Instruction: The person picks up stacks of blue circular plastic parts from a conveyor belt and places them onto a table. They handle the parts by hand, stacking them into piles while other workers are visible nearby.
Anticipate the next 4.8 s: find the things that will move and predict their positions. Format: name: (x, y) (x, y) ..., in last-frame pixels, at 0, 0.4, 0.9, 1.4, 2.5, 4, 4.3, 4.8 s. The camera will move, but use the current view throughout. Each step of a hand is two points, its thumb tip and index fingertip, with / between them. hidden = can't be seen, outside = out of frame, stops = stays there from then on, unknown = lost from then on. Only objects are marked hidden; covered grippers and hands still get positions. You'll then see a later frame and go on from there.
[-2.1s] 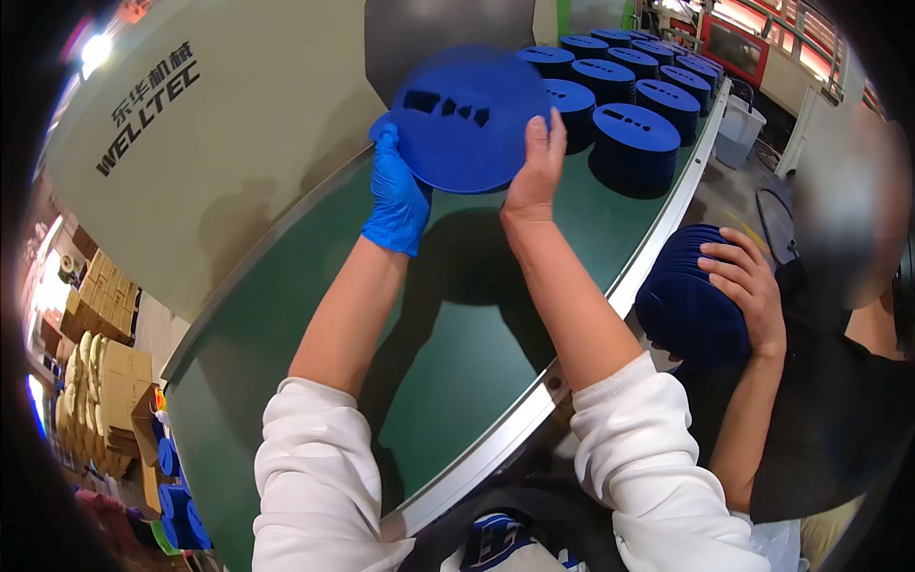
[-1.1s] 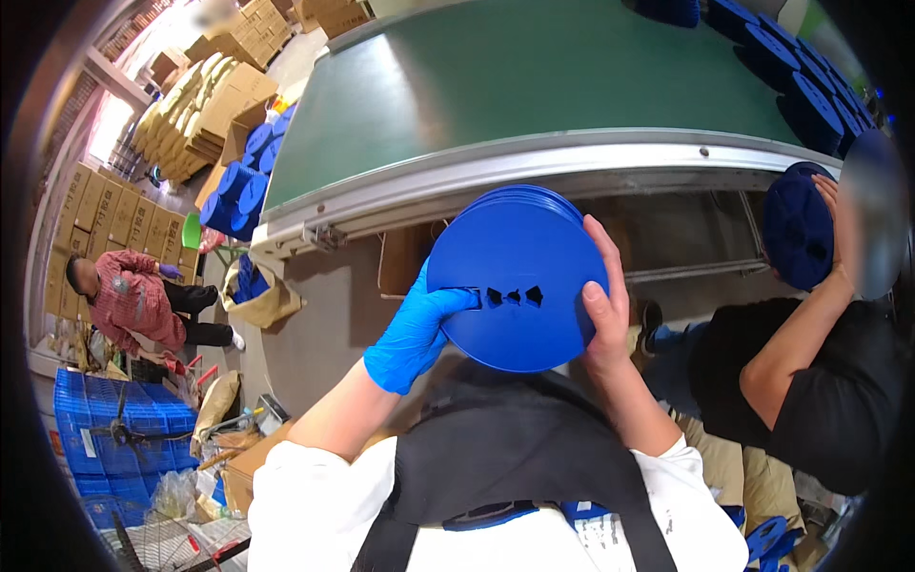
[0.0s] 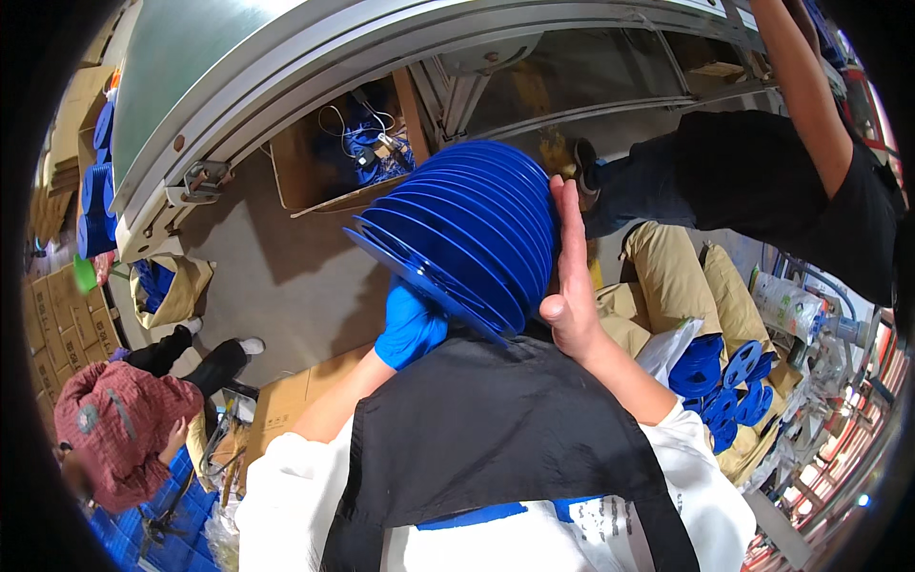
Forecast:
stack of blue plastic reel discs: (460, 236) (457, 233) (441, 200) (370, 208) (445, 290) (487, 330) (482, 346) (467, 336)
left hand: (413, 252)/(432, 239) (410, 250)/(413, 233) (370, 255)/(367, 234) (356, 288)/(341, 255) (413, 350)/(401, 333) (439, 358)/(413, 300) (346, 412)/(372, 310) (353, 324)/(380, 283)
right hand: (536, 332)/(576, 180) (545, 294)/(567, 180) (591, 267)/(554, 147) (563, 285)/(497, 100) (635, 325)/(557, 173) (628, 262)/(553, 220) (602, 274)/(538, 222) (607, 325)/(533, 231)

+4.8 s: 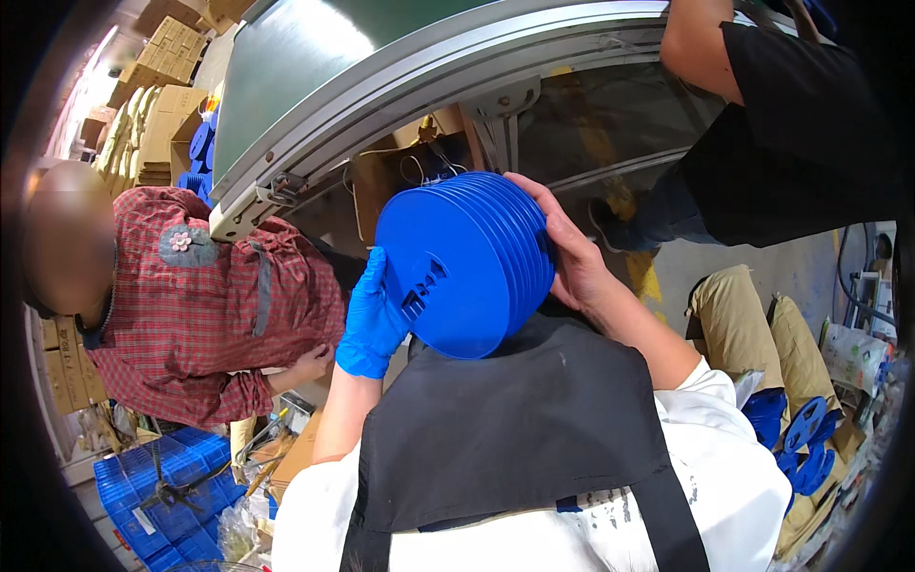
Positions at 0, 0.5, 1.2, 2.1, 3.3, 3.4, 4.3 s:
stack of blue plastic reel discs: (462, 263) (475, 261) (479, 270) (456, 285) (467, 243) stops
left hand: (378, 248)/(411, 239) (401, 267)/(432, 259) (401, 286)/(395, 271) (398, 266)/(417, 261) (369, 262)/(400, 222) (371, 261)/(401, 222) (413, 265)/(416, 227)
right hand: (552, 212)/(509, 173) (553, 254)/(549, 189) (534, 241)/(512, 197) (507, 270)/(521, 214) (548, 247)/(552, 194) (547, 246)/(551, 194) (561, 297)/(573, 187)

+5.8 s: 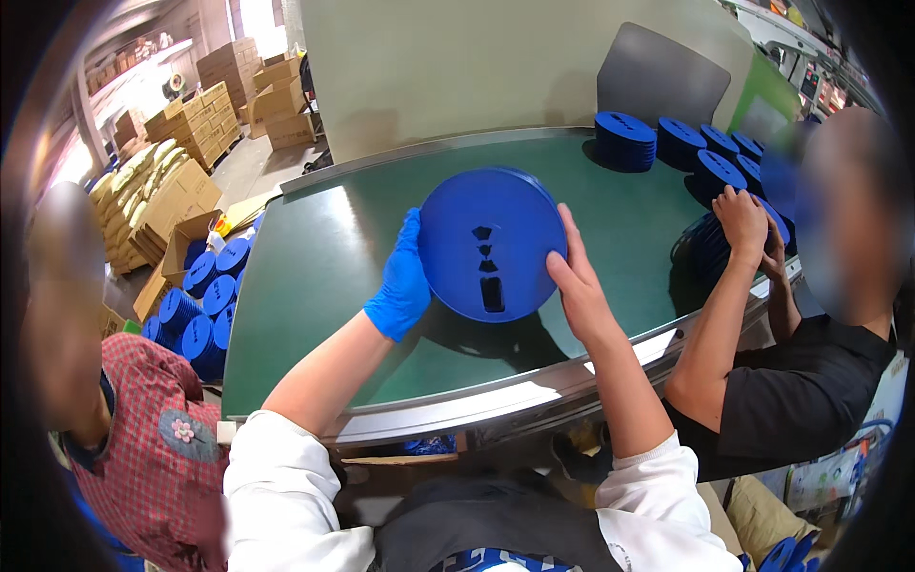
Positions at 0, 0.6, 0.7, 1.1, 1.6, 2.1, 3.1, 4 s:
stack of blue plastic reel discs: (492, 245) (497, 262) (494, 260) (492, 262) (482, 254) (511, 307) (540, 519) (580, 426)
left hand: (410, 213)/(440, 204) (417, 262)/(433, 212) (415, 260)/(433, 213) (411, 260)/(432, 217) (401, 241)/(419, 205) (380, 285)/(423, 218) (463, 491)/(500, 485) (535, 436)/(580, 420)
right hand: (547, 257)/(557, 212) (540, 324)/(567, 235) (543, 318)/(564, 233) (541, 322)/(563, 236) (528, 307)/(555, 226) (563, 401)/(625, 280) (595, 556)/(611, 486) (590, 395)/(604, 348)

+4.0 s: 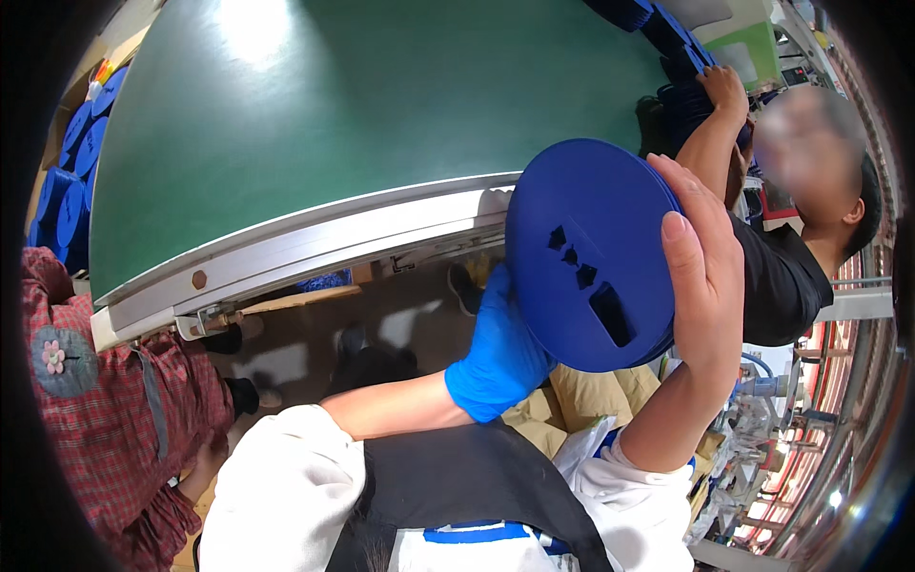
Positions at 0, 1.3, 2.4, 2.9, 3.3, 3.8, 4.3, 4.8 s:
stack of blue plastic reel discs: (595, 255) (584, 273) (520, 352) (477, 350) (477, 353) (473, 357) (589, 323) outside
left hand: (513, 261)/(560, 248) (503, 265)/(554, 248) (405, 336)/(430, 262) (400, 363)/(377, 289) (381, 373)/(371, 321) (377, 384)/(373, 326) (465, 299)/(467, 206) outside
right hand: (666, 216)/(662, 167) (651, 263)/(651, 188) (572, 449)/(613, 374) (563, 431)/(565, 316) (566, 447)/(570, 330) (548, 460)/(580, 394) (642, 409)/(653, 305) (643, 95)/(659, 36)

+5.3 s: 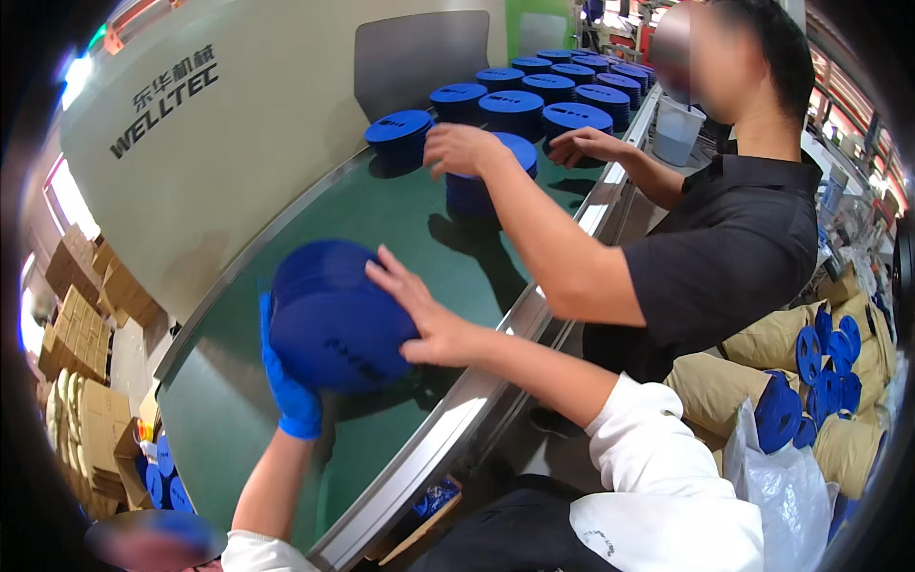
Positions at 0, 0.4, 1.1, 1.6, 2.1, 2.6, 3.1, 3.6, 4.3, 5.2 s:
stack of blue plastic reel discs: (340, 316) (332, 320) (355, 331) (356, 325) (331, 351) (562, 424) (612, 466) (589, 481) (571, 495) (561, 494)
left hand: (265, 341)/(268, 298) (263, 336)/(272, 308) (292, 292)/(305, 307) (347, 350)/(311, 342) (333, 415)/(272, 386) (515, 456)/(493, 431) (598, 466)/(598, 444) (560, 486)/(565, 467) (443, 536)/(470, 528) (472, 531)/(479, 520)
right hand: (406, 349)/(369, 265) (387, 359)/(369, 270) (392, 298)/(424, 280) (373, 248)/(369, 280) (423, 289)/(380, 255) (668, 499)/(657, 375) (653, 506)/(644, 434) (673, 424)/(662, 399) (662, 476)/(668, 458) (643, 454)/(634, 431)

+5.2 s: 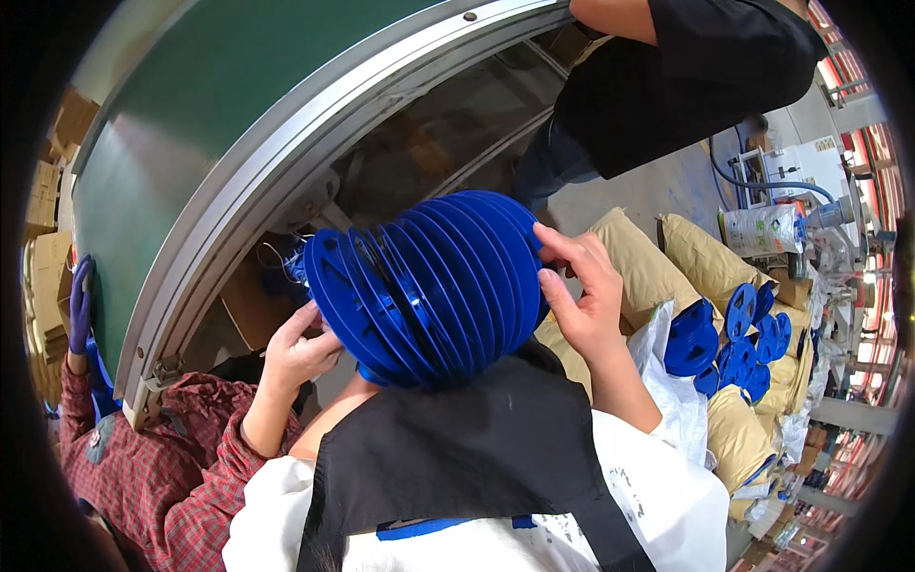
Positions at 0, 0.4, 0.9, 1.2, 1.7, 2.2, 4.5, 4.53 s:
stack of blue plastic reel discs: (426, 290) (423, 287) (422, 276) (424, 275) (422, 269) (421, 268) (426, 276) (424, 276)
left hand: (325, 318)/(334, 305) (315, 323)/(326, 306) (300, 298)/(317, 287) (335, 304)/(351, 291) (385, 294)/(393, 276) (376, 285)/(384, 266) (372, 277)/(388, 265) (372, 277)/(388, 266)
right hand: (543, 272)/(540, 232) (531, 264)/(535, 248) (518, 254)/(507, 216) (521, 268)/(518, 253) (506, 292)/(501, 250) (513, 274)/(514, 258) (501, 278)/(496, 254) (500, 278)/(495, 254)

